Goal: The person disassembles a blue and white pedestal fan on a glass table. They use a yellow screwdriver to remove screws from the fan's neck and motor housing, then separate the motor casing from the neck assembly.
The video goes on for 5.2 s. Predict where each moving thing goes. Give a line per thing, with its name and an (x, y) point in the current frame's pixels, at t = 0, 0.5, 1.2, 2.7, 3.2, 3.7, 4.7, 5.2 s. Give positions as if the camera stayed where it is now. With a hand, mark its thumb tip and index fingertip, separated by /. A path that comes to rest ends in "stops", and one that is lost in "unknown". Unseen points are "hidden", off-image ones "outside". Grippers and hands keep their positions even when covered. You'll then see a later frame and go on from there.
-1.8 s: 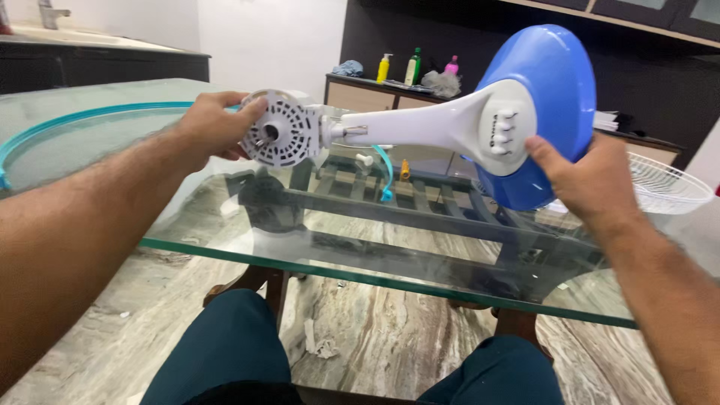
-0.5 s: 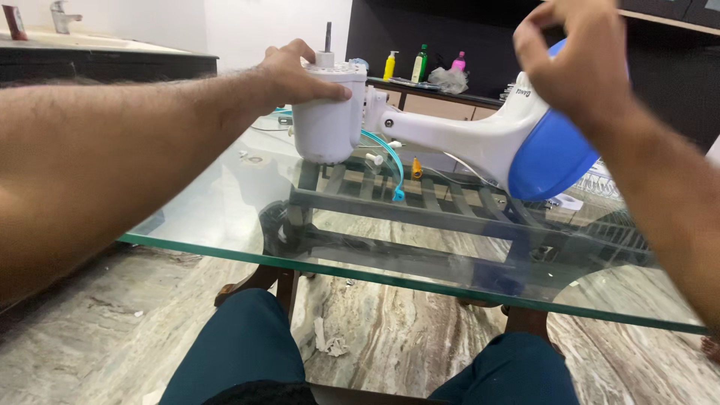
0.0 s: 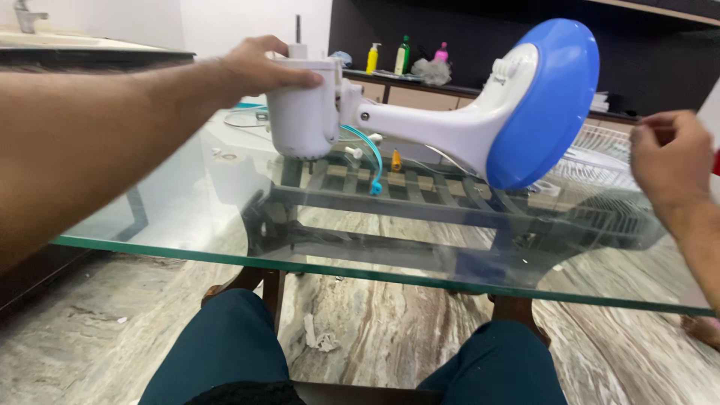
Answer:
blue and white fan body: (450, 129) (453, 127) (457, 127) (490, 111) (470, 128) (455, 126) stops
left hand: (316, 83)/(290, 57) (325, 80)/(286, 58) (335, 79)/(292, 57) (357, 74)/(306, 42) (331, 44)/(319, 58) (332, 21)/(326, 39) (342, 23)/(340, 42) (339, 18)/(339, 40)
right hand: (644, 132)/(644, 132) (618, 92)/(619, 76) (603, 87)/(594, 88) (405, 45)/(402, 49) (371, 66)/(370, 67) (346, 103)/(349, 99) (351, 101)/(352, 98) (353, 101)/(354, 98)

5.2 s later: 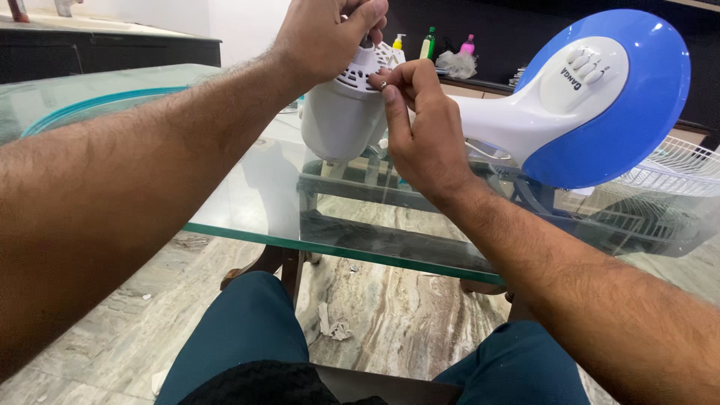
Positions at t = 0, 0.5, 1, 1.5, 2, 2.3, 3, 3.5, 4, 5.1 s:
blue and white fan body: (493, 120) (496, 120) (499, 123) (504, 124) (502, 122) (503, 122) (506, 117) (510, 112) (523, 104) (520, 102)
small metal screw: (382, 85) (394, 67) (398, 63) (393, 55) hidden hidden hidden hidden hidden hidden
right hand: (388, 89)/(388, 86) (400, 71)/(398, 70) (403, 68)/(401, 69) (394, 58)/(402, 62) (389, 52)/(386, 47) (372, 53)/(374, 51) (360, 67)/(367, 68) (361, 70)/(367, 66) (361, 77)/(367, 72) (359, 72)/(363, 72)

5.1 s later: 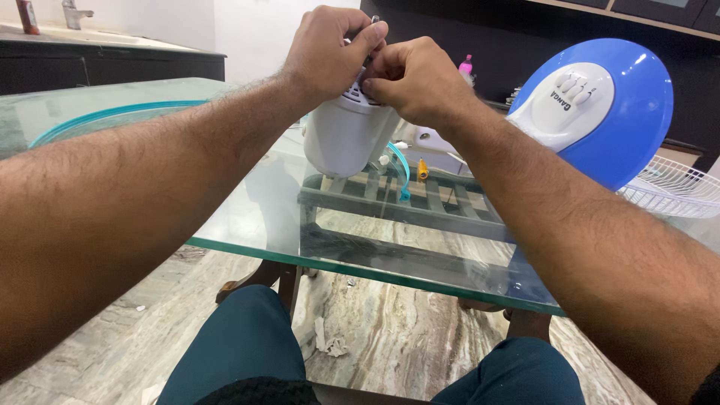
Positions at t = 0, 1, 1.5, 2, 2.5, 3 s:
blue and white fan body: (518, 118) (511, 124) (513, 120) (512, 122) (513, 123) (484, 132)
right hand: (364, 87)/(368, 87) (360, 87)/(372, 85) (364, 87)/(370, 83) (360, 84)/(368, 81) (388, 62)/(381, 59) (439, 170)/(440, 166)

